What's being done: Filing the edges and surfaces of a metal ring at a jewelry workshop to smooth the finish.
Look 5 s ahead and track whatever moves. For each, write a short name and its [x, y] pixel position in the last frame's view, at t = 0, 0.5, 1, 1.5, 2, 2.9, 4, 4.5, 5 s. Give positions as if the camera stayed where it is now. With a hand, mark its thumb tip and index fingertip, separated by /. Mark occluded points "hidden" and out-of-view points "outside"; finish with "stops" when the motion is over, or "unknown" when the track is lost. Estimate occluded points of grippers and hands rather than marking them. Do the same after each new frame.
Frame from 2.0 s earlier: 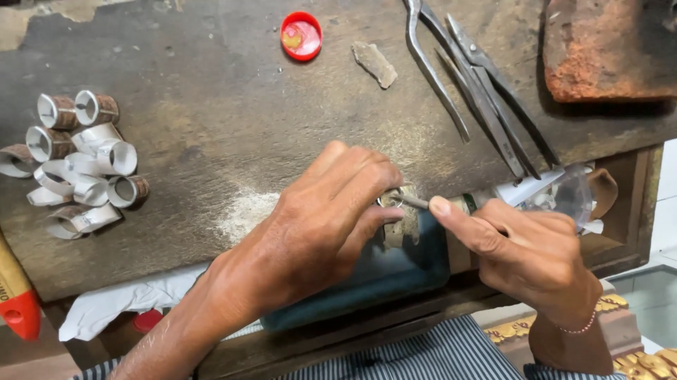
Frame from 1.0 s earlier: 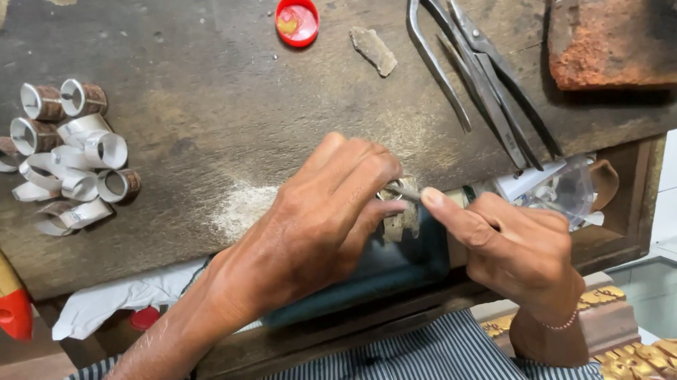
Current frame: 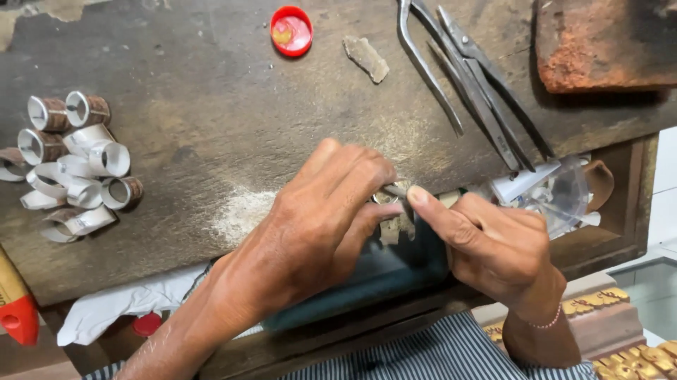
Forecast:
slim metal hand file: [403, 193] [413, 201] [411, 203] [406, 199] [412, 201] [406, 196] [409, 200] [414, 204] [412, 198]
right hand: [453, 211]/[418, 194] [470, 207]/[427, 198] [464, 216]/[427, 203] [444, 218]/[423, 200] [458, 216]/[426, 201] [442, 215]/[420, 198] [453, 216]/[423, 202] [454, 219]/[431, 205] [441, 223]/[425, 202]

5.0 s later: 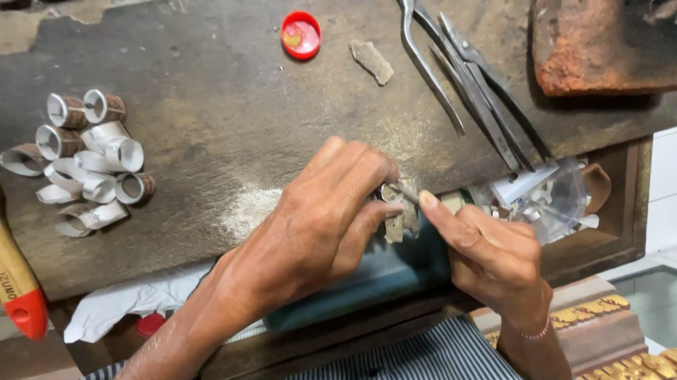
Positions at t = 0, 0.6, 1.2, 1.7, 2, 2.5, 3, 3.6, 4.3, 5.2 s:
right hand: [443, 220]/[428, 199] [449, 222]/[429, 203] [452, 225]/[430, 207] [439, 219]/[424, 197] [433, 217]/[421, 193] [459, 222]/[426, 203] [461, 234]/[430, 213] [456, 233]/[432, 210] [459, 235]/[432, 210] [450, 224]/[425, 200]

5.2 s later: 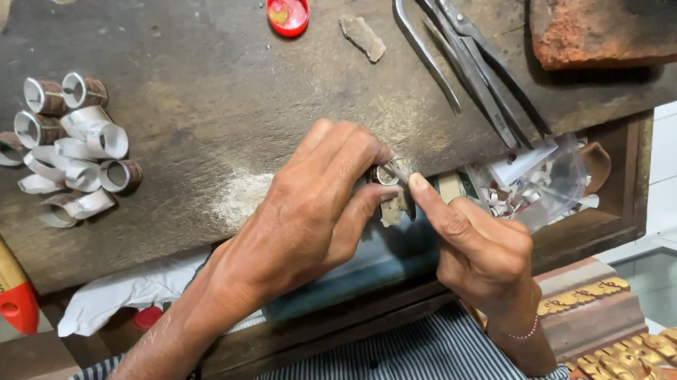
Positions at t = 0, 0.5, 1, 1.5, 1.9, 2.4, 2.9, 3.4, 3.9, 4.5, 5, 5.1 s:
slim metal hand file: [405, 178] [408, 188] [407, 186] [403, 177] [410, 189] [406, 179] [411, 193] [405, 181] [406, 181] [410, 186] [410, 183] [411, 193]
right hand: [444, 205]/[418, 181] [451, 216]/[422, 192] [451, 216]/[421, 191] [450, 208]/[419, 182] [455, 219]/[427, 195] [448, 208]/[421, 183] [451, 223]/[426, 197] [449, 215]/[418, 186] [449, 208]/[419, 184] [440, 215]/[425, 188] [420, 210]/[427, 177] [423, 212]/[430, 180]

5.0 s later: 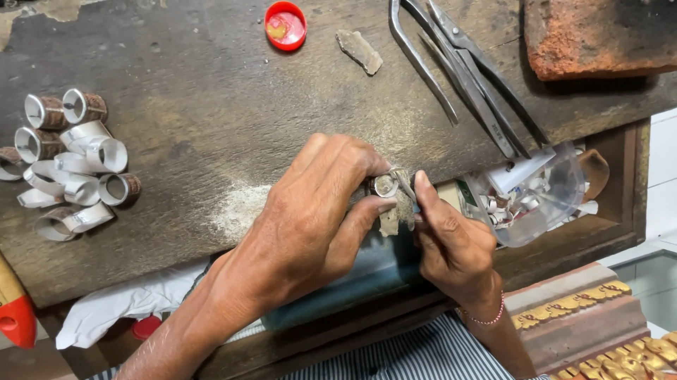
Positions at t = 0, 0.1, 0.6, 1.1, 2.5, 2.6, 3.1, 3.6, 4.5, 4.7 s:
silver metal ring: [384, 187] [383, 186] [381, 176] [382, 178] [375, 166] [374, 164] [377, 159] [374, 160] [363, 152] [365, 156]
left hand: [390, 197]/[382, 179] [389, 196]/[381, 177] [384, 195]/[385, 158] [381, 202]/[392, 159] [375, 190]/[368, 171] [379, 190]/[375, 178] [381, 182]/[371, 171] [380, 188]/[374, 169] [373, 173]/[366, 171] [375, 183]/[347, 155]

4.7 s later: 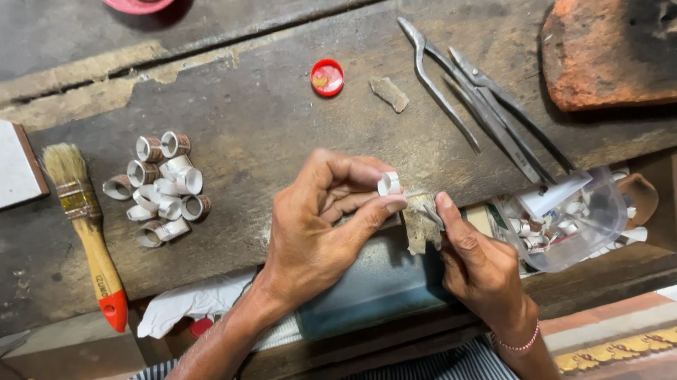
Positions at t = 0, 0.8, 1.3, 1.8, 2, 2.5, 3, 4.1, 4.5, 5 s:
silver metal ring: [389, 184] [386, 183] [385, 182] [384, 184] [384, 185] [387, 186] [386, 184] [393, 189] [397, 193] [403, 205]
left hand: [398, 206]/[374, 183] [391, 204]/[389, 169] [390, 202]/[390, 167] [387, 200]/[389, 169] [385, 200]/[390, 171] [397, 213]/[394, 170] [388, 202]/[397, 162] [400, 210]/[389, 201] [401, 213]/[393, 201] [412, 222]/[406, 188]
right hand: [444, 237]/[449, 203] [446, 234]/[450, 203] [442, 244]/[457, 214] [448, 238]/[450, 208] [443, 235]/[450, 207] [443, 237]/[448, 207] [448, 236]/[449, 206] [447, 238]/[449, 206] [446, 237]/[448, 206] [456, 253]/[458, 222]

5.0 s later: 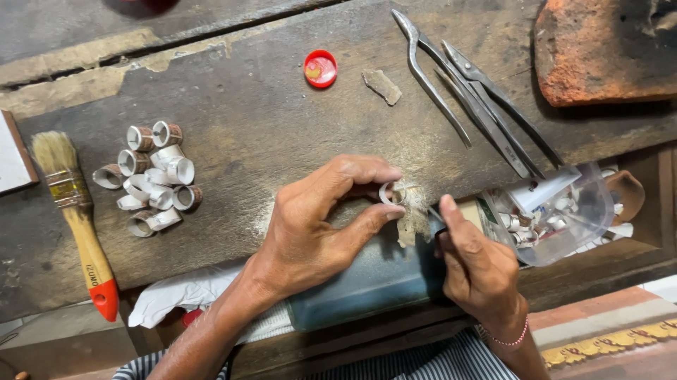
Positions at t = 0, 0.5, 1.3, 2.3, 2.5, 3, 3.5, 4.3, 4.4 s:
silver metal ring: [391, 194] [411, 207] [402, 191] [392, 195] stops
slim metal hand file: [435, 215] [431, 214] [424, 209] [423, 207] [417, 200] [424, 207] [426, 207] [422, 200] [431, 207]
left hand: [400, 211]/[395, 177] [418, 218]/[413, 196] [412, 202]/[402, 186] [399, 200]/[392, 193] [399, 200]/[390, 195] [395, 201]/[386, 204] [396, 200]/[387, 201] [399, 204]/[388, 206] [396, 203]/[383, 210]
right hand: [445, 245]/[448, 214] [452, 237]/[444, 219] [470, 233]/[437, 212] [492, 223]/[436, 211] [453, 220]/[429, 202] [491, 214]/[439, 206] [480, 217]/[439, 207] [471, 207]/[436, 198] [483, 209]/[444, 205]

